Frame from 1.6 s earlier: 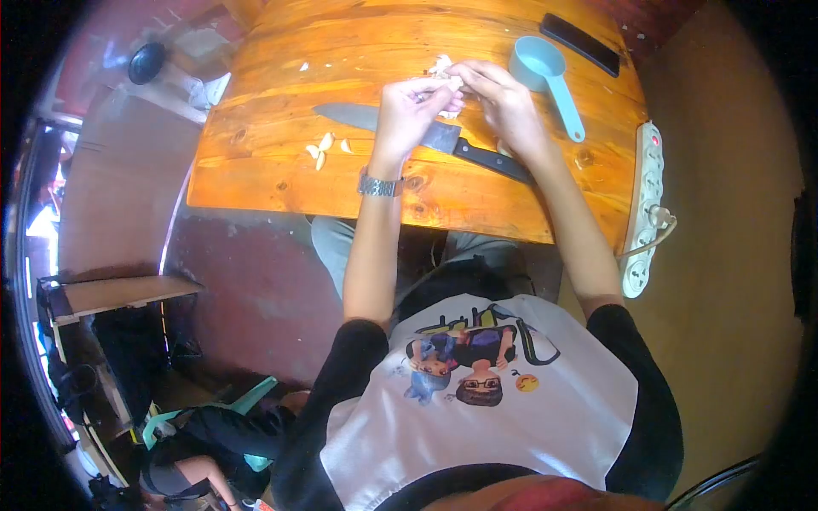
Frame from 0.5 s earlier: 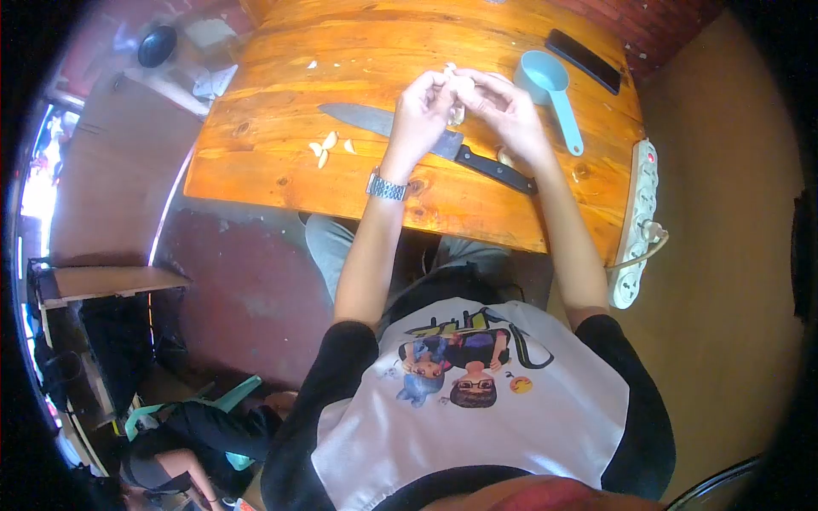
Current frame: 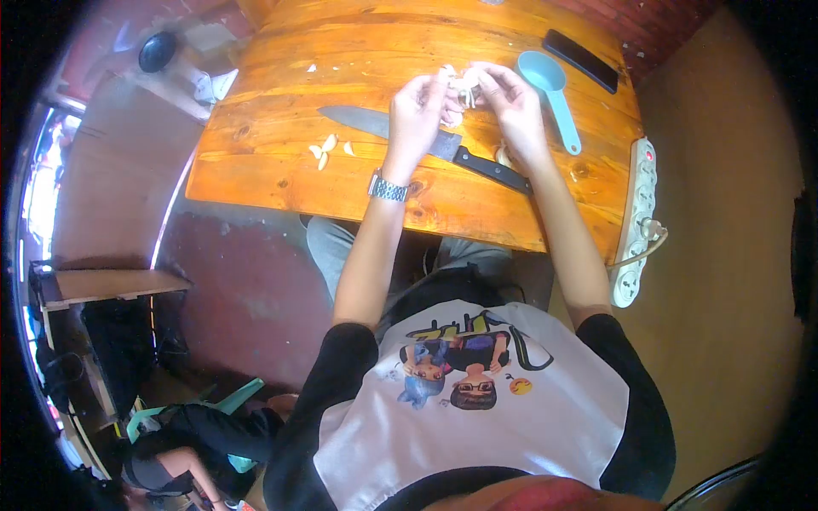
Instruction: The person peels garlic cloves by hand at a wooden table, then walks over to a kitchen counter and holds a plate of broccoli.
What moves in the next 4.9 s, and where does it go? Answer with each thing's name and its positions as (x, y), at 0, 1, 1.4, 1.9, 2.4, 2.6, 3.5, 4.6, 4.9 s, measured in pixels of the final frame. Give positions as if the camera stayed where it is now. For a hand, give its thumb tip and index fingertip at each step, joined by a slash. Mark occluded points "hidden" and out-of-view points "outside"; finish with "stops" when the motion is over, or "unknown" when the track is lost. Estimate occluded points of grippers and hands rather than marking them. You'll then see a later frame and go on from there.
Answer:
garlic clove: (468, 79) (460, 84) (470, 85) (470, 87) (452, 81) (460, 92) (448, 84) (464, 87) (472, 78)
left hand: (446, 78)/(452, 88) (458, 93)/(455, 99) (463, 96)/(459, 97) (466, 100)/(463, 100) (438, 76)/(442, 70) (448, 86)/(454, 79) (443, 89)/(442, 81) (454, 77)/(449, 81) (458, 70)/(454, 81)
right hand: (483, 77)/(473, 68) (474, 83)/(454, 74) (487, 78)/(469, 68) (479, 91)/(465, 79) (475, 101)/(466, 82) (469, 103)/(468, 80) (473, 94)/(464, 77) (484, 90)/(475, 81) (478, 83)/(473, 73)

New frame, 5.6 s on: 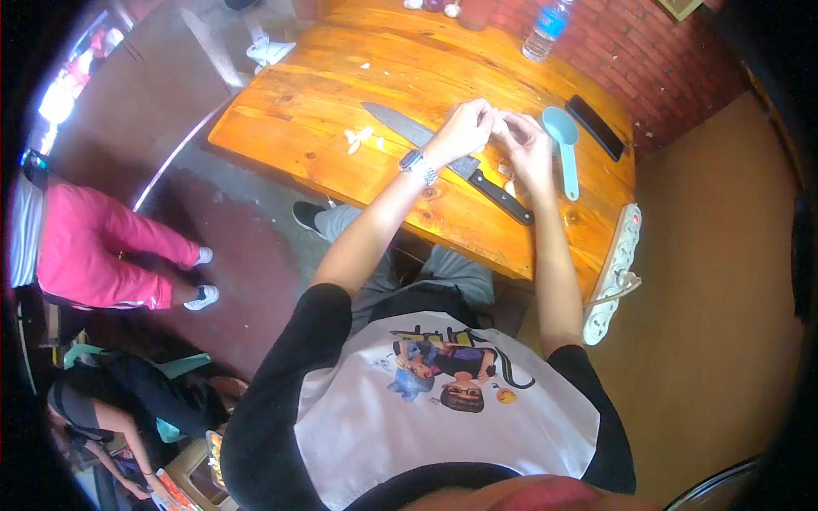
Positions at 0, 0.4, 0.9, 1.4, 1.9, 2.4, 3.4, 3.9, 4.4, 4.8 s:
garlic clove: (496, 120) (500, 127) (491, 114) (501, 113) (503, 116) (507, 116) (347, 149) stops
garlic clove: (510, 188) (510, 188) (510, 188) (510, 188) (510, 188) (510, 188) (510, 188) (508, 146) (503, 98) (503, 102)
left hand: (495, 116)/(493, 124) (487, 108)/(487, 103) (488, 112)/(488, 105) (490, 113)/(488, 105) (490, 120)/(496, 117) (492, 122)/(492, 123) (444, 100)/(446, 93) (452, 118)/(454, 109) (496, 92)/(495, 87) (501, 110)/(501, 99)
right hand: (498, 129)/(501, 116) (500, 132)/(504, 119) (494, 123)/(495, 110) (503, 120)/(507, 106) (513, 122)/(502, 106) (510, 118)/(504, 103) (491, 138)/(498, 135) (497, 167)/(498, 158) (507, 102)/(510, 87) (521, 106)/(520, 101)

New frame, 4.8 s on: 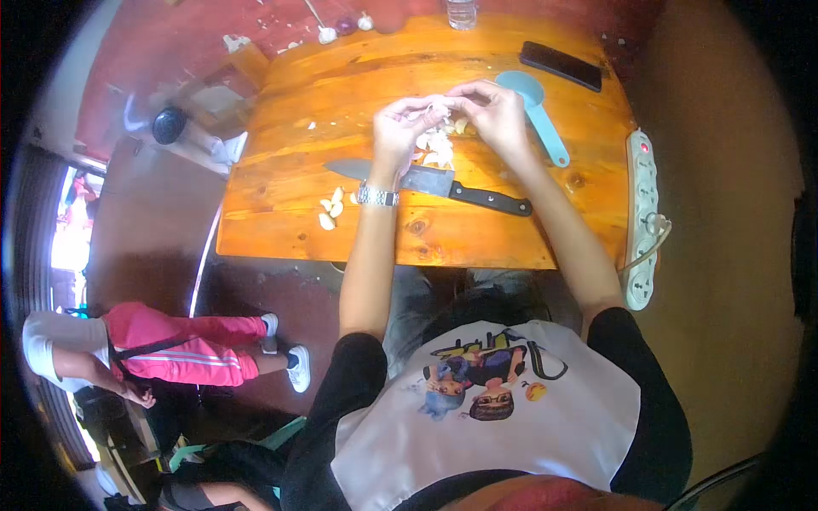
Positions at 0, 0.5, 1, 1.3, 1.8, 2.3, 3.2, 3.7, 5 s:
left hand: (440, 114)/(436, 102) (446, 119)/(440, 108) (416, 104)/(418, 90) (432, 108)/(429, 95) (443, 111)/(440, 100) (442, 111)/(437, 106) (425, 108)/(430, 94) (433, 104)/(431, 91) (423, 103)/(423, 94)
right hand: (457, 100)/(454, 93) (460, 102)/(457, 98) (456, 112)/(453, 103) (452, 104)/(453, 96) (451, 107)/(450, 100) (450, 109)/(448, 100) (447, 105)/(447, 99) (445, 104)/(451, 96) (439, 117)/(439, 111)

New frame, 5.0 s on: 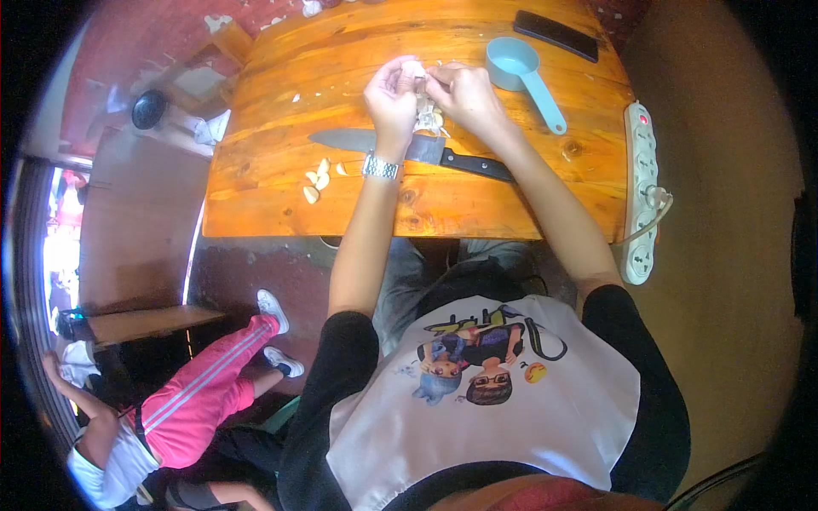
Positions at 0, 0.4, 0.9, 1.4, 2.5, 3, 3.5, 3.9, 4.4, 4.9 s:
left hand: (412, 68)/(413, 59) (420, 75)/(425, 60) (428, 79)/(430, 68) (425, 78)/(424, 66) (415, 76)/(422, 66) (411, 81)/(421, 63) (410, 81)/(420, 66) (427, 73)/(425, 59) (434, 77)/(427, 62) (425, 78)/(425, 65)
right hand: (429, 82)/(429, 75) (436, 73)/(442, 70) (455, 58)/(458, 51) (456, 61)/(454, 53) (443, 74)/(436, 65) (438, 79)/(431, 68) (434, 80)/(433, 64) (452, 67)/(445, 59) (438, 66)/(437, 63) (452, 75)/(440, 59)

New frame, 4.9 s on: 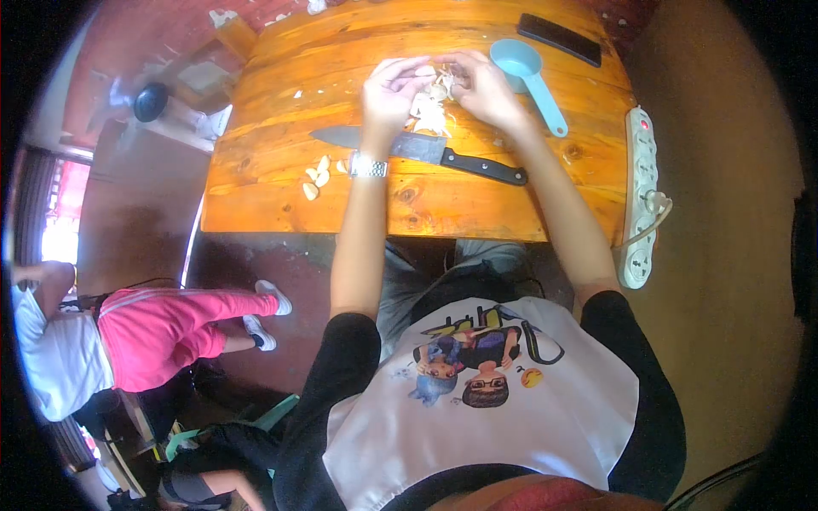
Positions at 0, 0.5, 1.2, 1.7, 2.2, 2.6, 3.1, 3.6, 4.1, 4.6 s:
garlic clove: (423, 70) (427, 80) (432, 70) (430, 64) (337, 86) (292, 173) stops
garlic clove: hidden hidden hidden hidden hidden hidden (409, 83) (426, 78) stops
left hand: (427, 77)/(428, 64) (420, 83)/(424, 76) (426, 84)/(436, 56) (427, 80)/(435, 58) (345, 82)/(345, 73) (296, 166)/(291, 168) (346, 116)/(342, 108) (421, 79)/(422, 72) (425, 84)/(422, 78) (413, 78)/(419, 69)
right hand: (454, 76)/(443, 59) (446, 75)/(439, 67) (446, 77)/(440, 69) (436, 79)/(434, 69) (446, 84)/(447, 76) (432, 91)/(421, 87) (411, 87)/(402, 77) (434, 83)/(431, 71) (437, 87)/(433, 74) (447, 77)/(439, 70)

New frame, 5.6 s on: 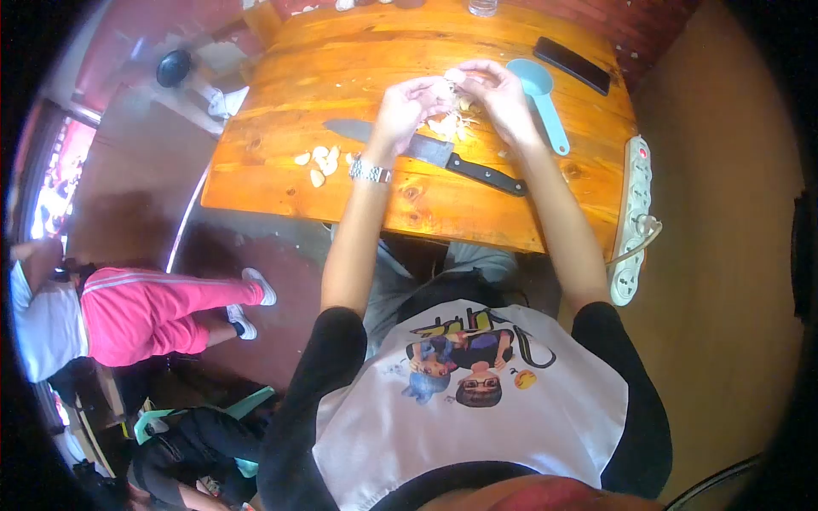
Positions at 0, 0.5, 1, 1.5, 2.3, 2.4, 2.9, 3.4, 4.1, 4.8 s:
garlic clove: (454, 77) (443, 89) (441, 91) (435, 94) (439, 96) (439, 99) (432, 93) (432, 100) (431, 97) (444, 93)
right hand: (462, 80)/(456, 67) (453, 101)/(449, 93) (452, 100)/(454, 95) (450, 100)/(451, 93) (451, 102)/(454, 96) (451, 98)/(458, 91) (450, 99)/(452, 92) (455, 115)/(453, 109) (451, 107)/(448, 100) (450, 96)/(453, 96)

